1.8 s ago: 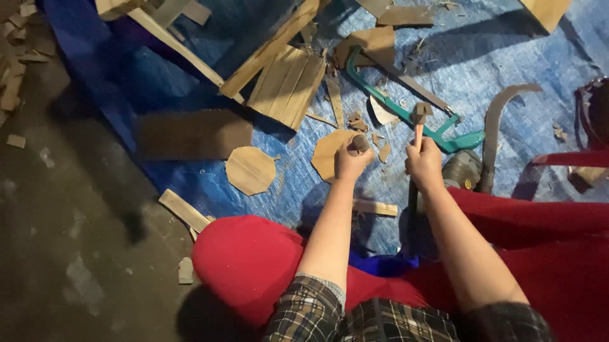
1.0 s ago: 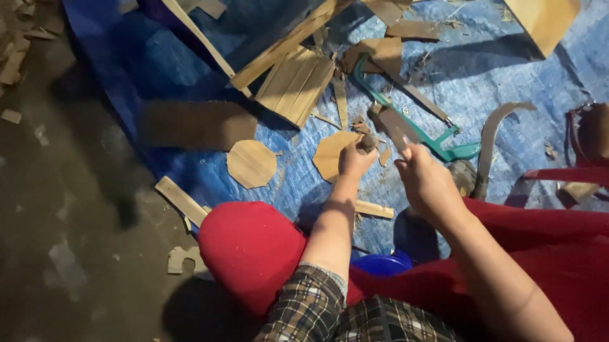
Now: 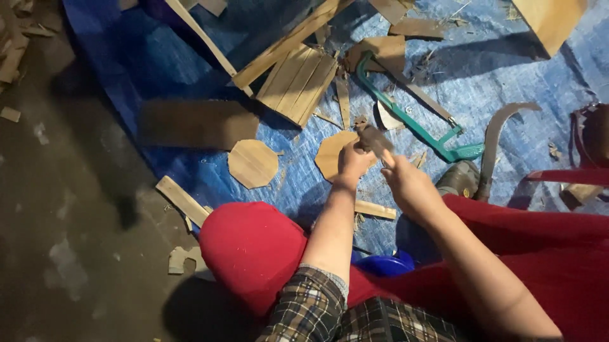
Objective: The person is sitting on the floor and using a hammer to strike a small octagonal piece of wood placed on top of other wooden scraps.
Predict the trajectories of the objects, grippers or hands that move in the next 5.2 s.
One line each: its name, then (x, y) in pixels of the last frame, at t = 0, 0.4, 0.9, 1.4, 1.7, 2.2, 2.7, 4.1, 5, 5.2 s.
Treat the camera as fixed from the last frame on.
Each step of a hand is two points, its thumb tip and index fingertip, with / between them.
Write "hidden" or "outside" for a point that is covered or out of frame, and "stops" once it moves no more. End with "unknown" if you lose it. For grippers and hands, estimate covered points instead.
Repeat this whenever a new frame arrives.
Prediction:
claw hammer: (385, 156) (393, 160) (375, 147) (385, 156) (384, 155) (384, 156) (389, 160) (421, 139) (413, 138) (415, 136)
wooden-handled chisel: (363, 147) (365, 144) hidden hidden hidden hidden hidden (353, 139) stops
left hand: (375, 151)/(367, 145) (377, 149)/(370, 146) (369, 160)/(359, 147) (376, 151)/(371, 153) (379, 151)/(371, 154) (374, 140)/(380, 134) (361, 136)/(370, 132) (361, 138)/(349, 138) (368, 141)/(360, 139) (367, 142)/(358, 139)
right hand: (388, 172)/(395, 167) (388, 173)/(397, 172) (380, 168)/(386, 164) (385, 174)/(387, 160) (386, 174)/(391, 165) (384, 174)/(392, 172) (383, 176)/(391, 174) (414, 151)/(414, 148) (410, 151)/(408, 153) (411, 151)/(409, 151)

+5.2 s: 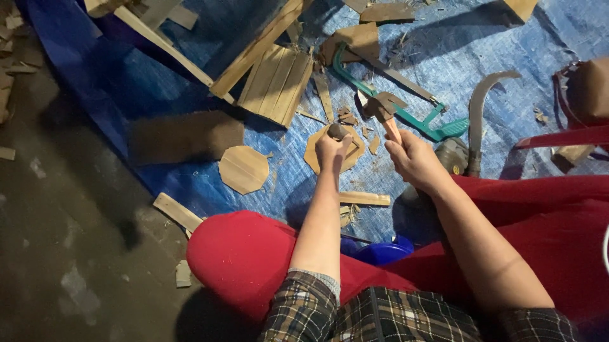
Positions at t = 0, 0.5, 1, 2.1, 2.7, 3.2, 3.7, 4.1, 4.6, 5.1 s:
claw hammer: (391, 127) (386, 128) (382, 129) (370, 142) (361, 142) (386, 133) (389, 135) (389, 135) (365, 143) (362, 140)
right hand: (389, 142)/(388, 143) (384, 144)/(383, 143) (382, 142)/(377, 143) (365, 153)/(369, 151) (364, 155)/(371, 157) (385, 145)/(383, 150) (385, 146)/(381, 151) (386, 145)/(382, 149) (367, 155)/(373, 164) (366, 153)/(370, 153)

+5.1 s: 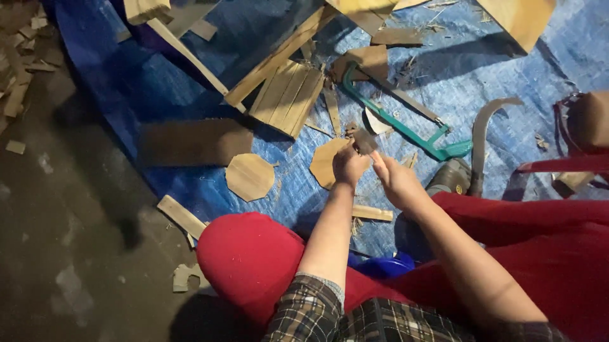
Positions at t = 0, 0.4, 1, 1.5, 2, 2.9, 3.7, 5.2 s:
claw hammer: (373, 153) (395, 147) (399, 146) (391, 159) (385, 159) (386, 157) (402, 143) (402, 144)
wooden-handled chisel: (355, 147) (345, 144) (344, 146) (356, 145) (358, 148) (358, 145) (337, 151) (345, 147)
left hand: (365, 152)/(360, 145) (356, 147)/(348, 151) (356, 148)/(349, 151) (365, 149)/(356, 151) (366, 153)/(358, 146) (364, 147)/(359, 143) (339, 150)/(331, 151) (357, 148)/(348, 150)
right hand: (377, 166)/(380, 166) (393, 157)/(389, 170) (400, 152)/(392, 166) (393, 168)/(394, 184) (385, 164)/(387, 172) (384, 162)/(383, 167) (407, 149)/(393, 161) (404, 149)/(393, 161)

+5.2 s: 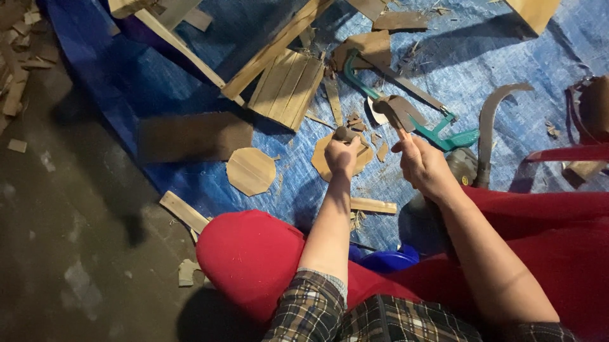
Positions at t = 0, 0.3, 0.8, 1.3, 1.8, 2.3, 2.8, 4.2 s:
claw hammer: (404, 134) (403, 134) (375, 143) (372, 146) (373, 149) (401, 133) (404, 138) (400, 132)
wooden-handled chisel: (346, 138) (349, 136) (355, 138) (353, 138) (352, 140) (333, 146) (351, 135) (333, 145)
left hand: (359, 138)/(350, 141) (360, 139)/(353, 142) (364, 141)/(360, 144) (377, 145)/(356, 136) (363, 142)/(356, 140) (332, 144)/(326, 148) (360, 139)/(351, 141) (334, 143)/(327, 149)
right hand: (407, 139)/(395, 151) (406, 139)/(394, 153) (380, 153)/(379, 150) (374, 156)/(379, 159) (375, 155)/(379, 166) (401, 138)/(388, 158) (399, 149)/(387, 151) (402, 137)/(390, 155)

